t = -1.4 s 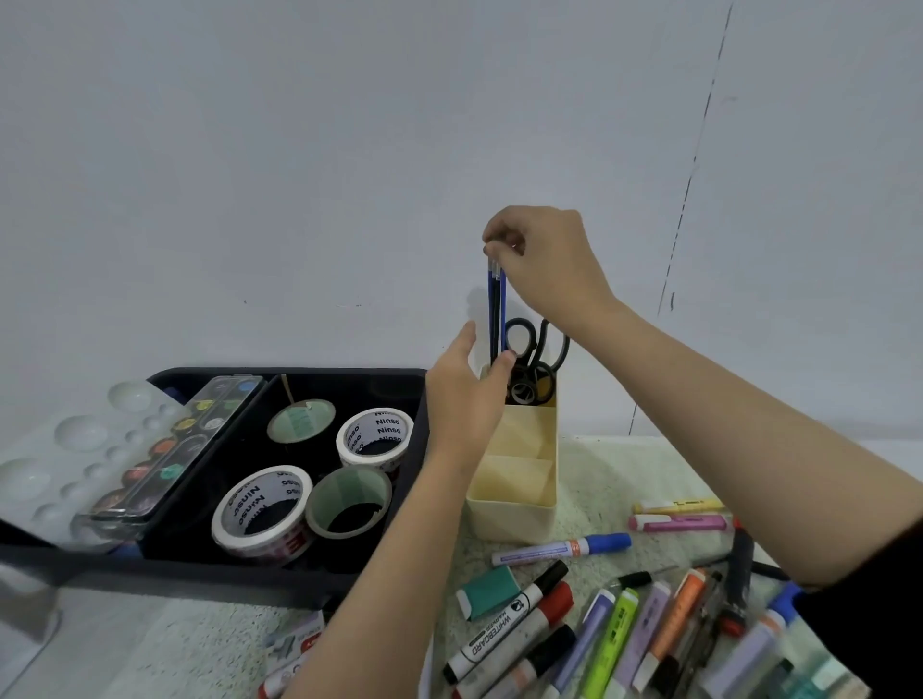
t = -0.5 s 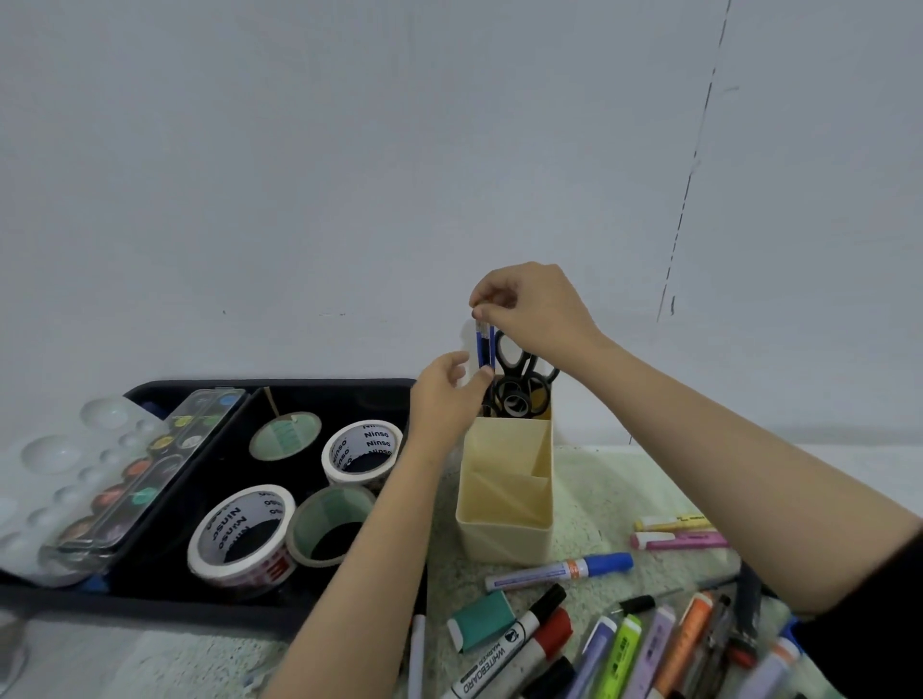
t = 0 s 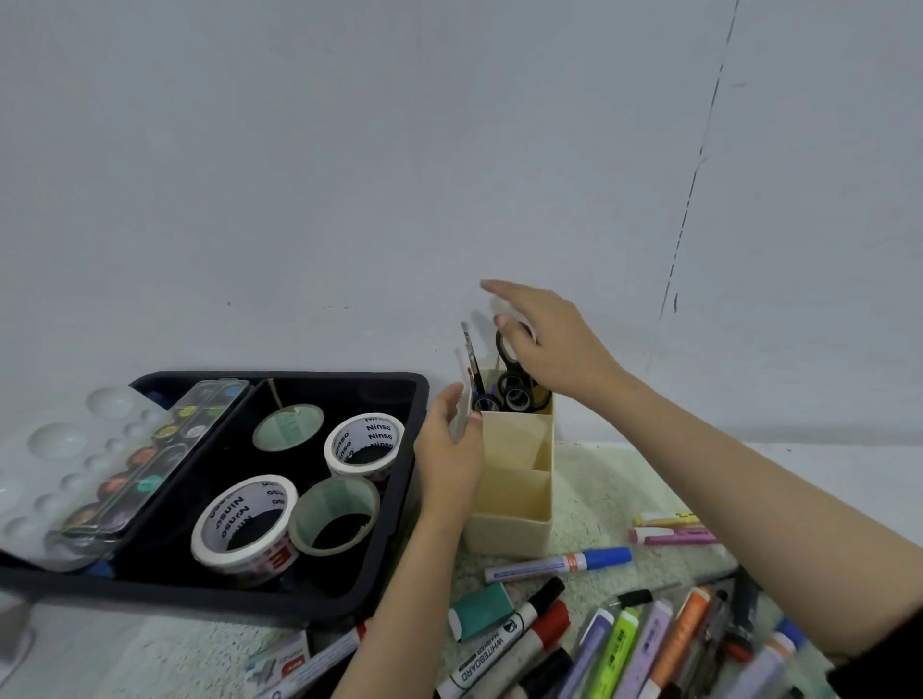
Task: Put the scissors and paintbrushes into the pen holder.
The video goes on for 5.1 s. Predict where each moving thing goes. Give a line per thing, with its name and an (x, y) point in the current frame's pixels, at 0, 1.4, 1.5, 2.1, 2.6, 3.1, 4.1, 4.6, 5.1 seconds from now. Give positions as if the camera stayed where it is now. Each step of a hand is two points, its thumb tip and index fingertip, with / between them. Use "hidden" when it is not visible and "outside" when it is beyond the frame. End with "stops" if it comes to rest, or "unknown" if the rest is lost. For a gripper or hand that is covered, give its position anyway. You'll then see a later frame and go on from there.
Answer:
bunch of paintbrushes: (475, 368) (472, 357) (473, 361) (473, 358) (470, 365) (464, 369) (469, 382) (471, 384) (477, 401)
left hand: (474, 407)/(464, 380) (511, 367)/(511, 352) (502, 364)/(505, 360) (472, 370)/(460, 329) (478, 370)/(493, 366) (469, 370)/(482, 369) (474, 361)/(492, 361) (466, 374)/(487, 365) (467, 371)/(488, 384)
right hand: (500, 312)/(483, 281) (499, 390)/(506, 384) (505, 390)/(508, 382) (519, 391)/(557, 316) (533, 385)/(555, 329) (518, 376)/(527, 341) (531, 395)/(526, 381) (540, 392)/(558, 402) (540, 364)/(562, 331)

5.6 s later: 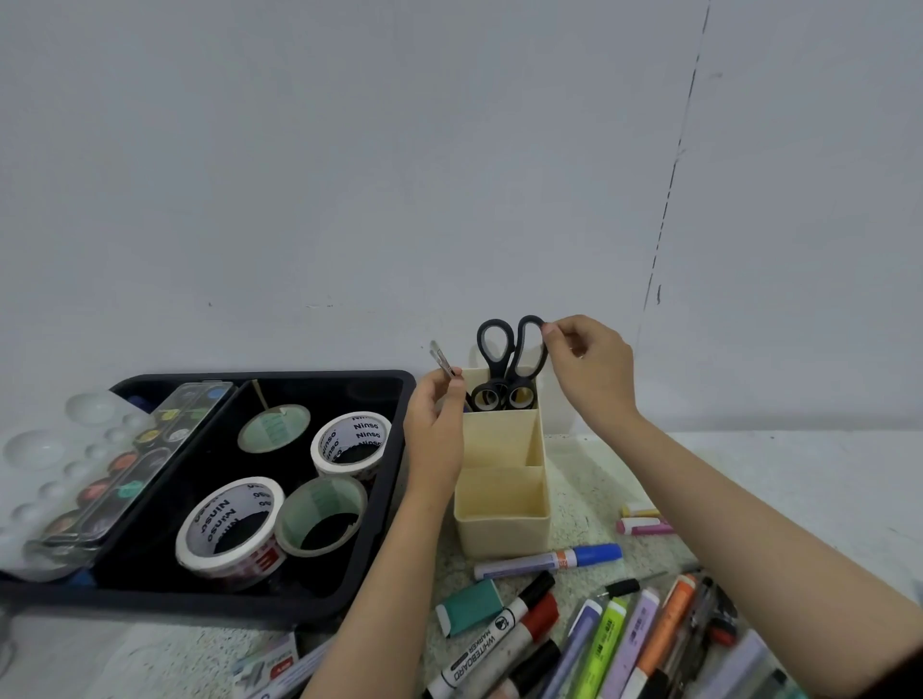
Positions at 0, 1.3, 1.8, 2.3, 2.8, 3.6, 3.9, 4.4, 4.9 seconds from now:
bunch of paintbrushes: (451, 375) (462, 378) (460, 390) stops
blue-capped marker: (549, 561) (549, 561) (549, 561) (549, 561) (549, 561) (617, 537) (632, 497) (617, 427) (541, 450)
black-capped whiteboard marker: (492, 634) (492, 634) (492, 634) (492, 634) (492, 634) (511, 625) (515, 629) (496, 530) (436, 480)
left hand: (456, 378)/(461, 368) (465, 383)/(473, 380) (473, 398)/(477, 380) (475, 388)/(476, 379) (476, 465)/(425, 421) (511, 617)/(511, 611) (524, 619)/(507, 623) (486, 540)/(499, 524) (433, 472)/(426, 448)
right hand: (547, 322)/(542, 339) (560, 342)/(552, 336) (539, 342)/(541, 326) (545, 343)/(544, 330) (575, 458)/(565, 454) (621, 540)/(608, 534) (624, 526)/(619, 502) (591, 435)/(654, 345) (540, 430)/(514, 400)

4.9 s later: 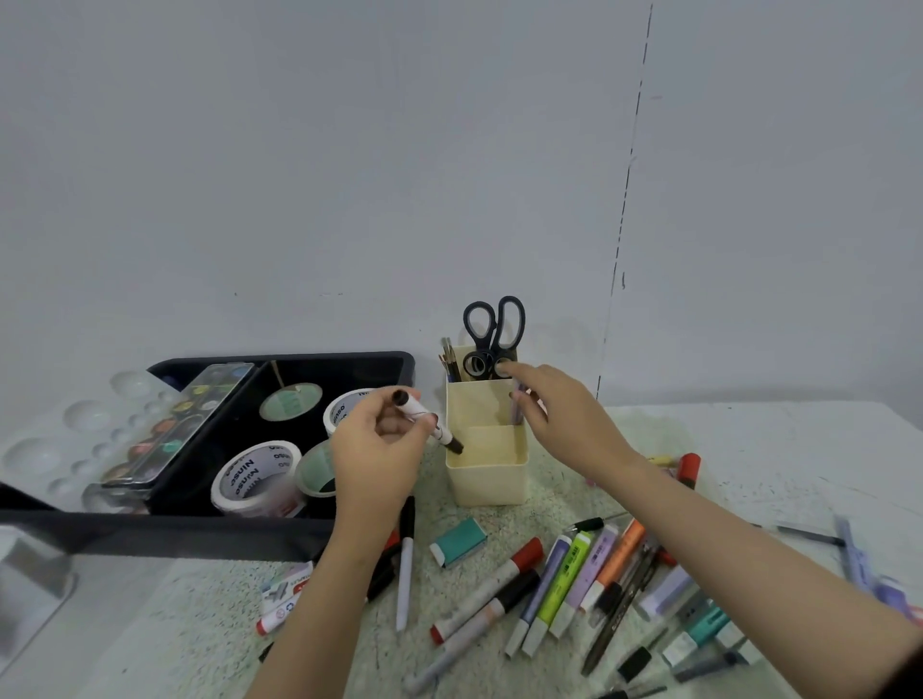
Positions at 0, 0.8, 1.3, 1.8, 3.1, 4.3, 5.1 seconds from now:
black-capped whiteboard marker: (428, 422) (503, 409) stops
grey marker with red cap: (487, 589) (487, 589) (487, 589) (498, 568) (427, 393) (466, 408) (470, 416)
black marker with red cap: (681, 497) (681, 497) (682, 509) (658, 473) (486, 384) (491, 413) (487, 415)
left hand: (425, 415)/(420, 394) (505, 411)/(506, 399) (524, 517)/(533, 513) (515, 554)/(504, 557) (428, 389)/(411, 358) (470, 404)/(470, 395) (452, 415)/(464, 386)
right hand: (516, 388)/(495, 364) (540, 407)/(525, 390) (681, 459)/(704, 454) (659, 423)/(657, 422) (480, 375)/(486, 370) (497, 401)/(487, 386) (517, 454)/(503, 437)

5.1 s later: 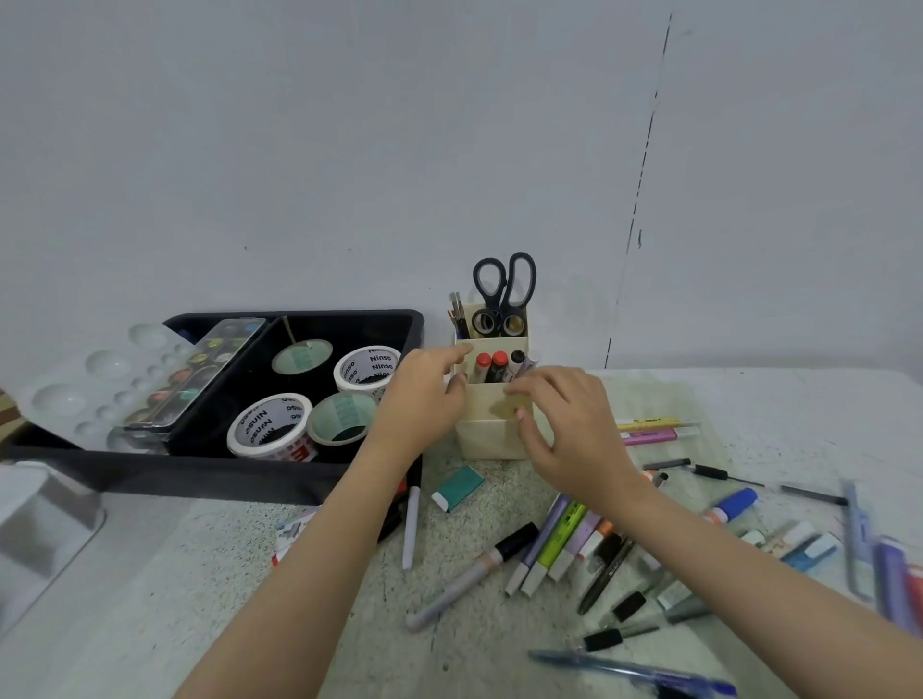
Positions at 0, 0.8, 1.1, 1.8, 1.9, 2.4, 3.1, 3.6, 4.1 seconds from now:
grey marker with black cap: (472, 576) (480, 561) (530, 434) (521, 331) (522, 333) (523, 341) (522, 352) stops
slim white marker with black cap: (411, 516) (413, 500) (416, 494) (436, 311) (444, 311) (468, 317) (507, 337) (509, 349) (511, 361)
white marker with black ends: (325, 585) (325, 585) (325, 585) (325, 585) (325, 585) (325, 585) (325, 585) (325, 585) (313, 570)
left hand: (459, 369)/(471, 341) (420, 506)/(406, 518) (421, 477)/(410, 481) (439, 299)/(446, 291) (448, 298)/(455, 293) (468, 304)/(476, 294) (509, 337)/(512, 347) (453, 350)/(467, 338) (291, 492)/(296, 478)
right hand: (522, 408)/(509, 391) (493, 531)/(464, 527) (519, 450)/(508, 437) (530, 321)/(514, 287) (536, 322)/(515, 295) (551, 335)/(513, 316) (551, 354)/(515, 320) (548, 362)/(515, 341) (416, 534)/(384, 528)

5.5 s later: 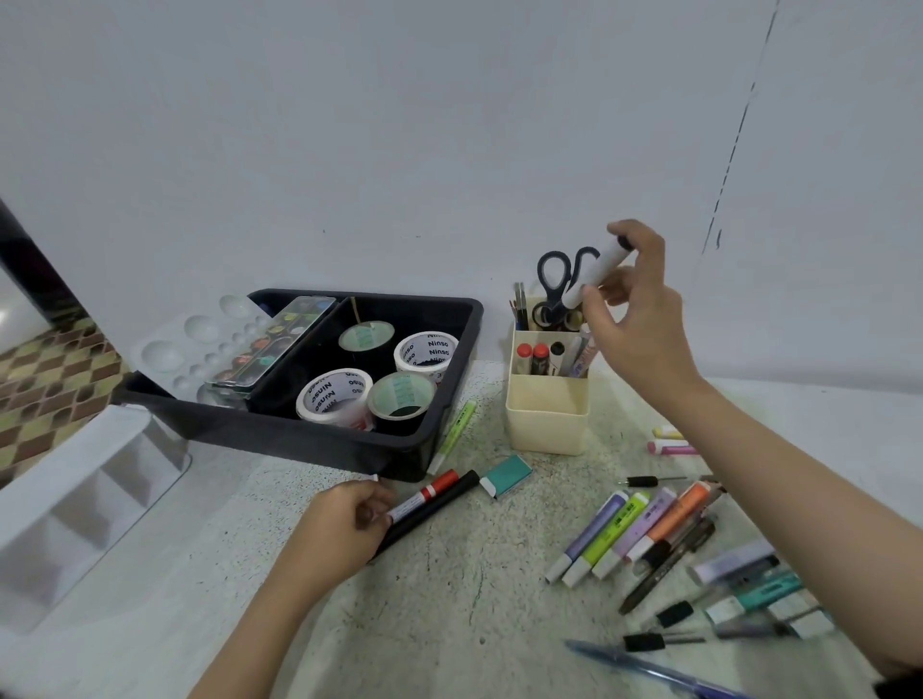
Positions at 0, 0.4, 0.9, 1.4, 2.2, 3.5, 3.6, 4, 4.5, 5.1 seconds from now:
white marker with black ends: (598, 272) (559, 353) (563, 352) (570, 351) (571, 353) hidden hidden hidden (578, 346) (578, 346)
white marker with red cap: (404, 507) (419, 502) (489, 412) (495, 301) (534, 331) (539, 320) (535, 332) (539, 331) (547, 329) (548, 336)
left hand: (386, 518)/(403, 503) (394, 505)/(417, 501) (458, 403)/(468, 420) (482, 300)/(488, 281) (531, 332)/(542, 314) (513, 346)/(524, 328) (518, 336)/(522, 315) (526, 343)/(541, 316) (517, 354)/(541, 313) (525, 360)/(538, 351)
right hand: (588, 287)/(608, 232) (573, 325)/(556, 318) (594, 332)/(563, 316) (597, 340)/(573, 313) (584, 323)/(554, 302) (546, 302)/(542, 324) (540, 318)/(539, 338) (571, 340)/(548, 322) (569, 353)/(568, 296) (595, 364)/(596, 347)

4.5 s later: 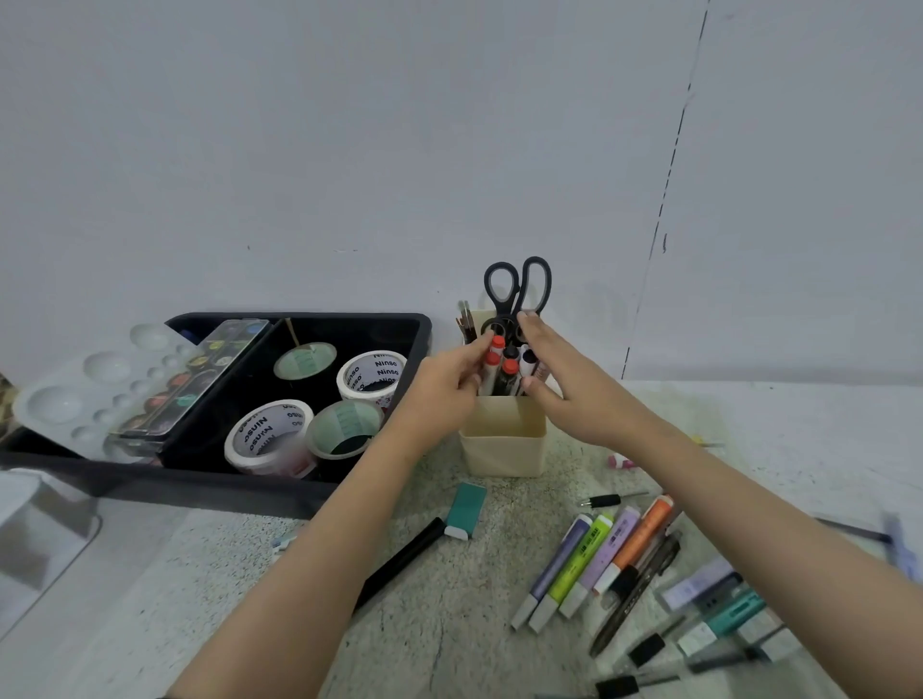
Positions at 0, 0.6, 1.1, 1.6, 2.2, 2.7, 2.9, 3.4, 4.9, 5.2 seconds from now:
all-black marker: (389, 569) (389, 569) (317, 614) (450, 506) (627, 464) (654, 478) (647, 476) (573, 444) (432, 323) (447, 319)
blue-capped marker: (702, 579) (702, 579) (702, 579) (702, 579) (702, 579) (702, 579) (702, 579) (698, 505) (494, 360) (496, 365)
left hand: (468, 376)/(491, 330) (476, 383)/(489, 373) (425, 572)/(440, 549) (450, 520)/(466, 472) (647, 440)/(654, 396) (674, 457)/(687, 409) (658, 461)/(682, 412) (583, 432)/(592, 373) (429, 309)/(408, 261) (444, 308)/(423, 263)
right hand: (521, 373)/(517, 312) (549, 384)/(549, 366) (610, 451)/(598, 444) (695, 467)/(684, 464) outside outside (857, 568)/(840, 533) (714, 500)/(707, 496) (500, 339)/(486, 340) (513, 342)/(491, 339)

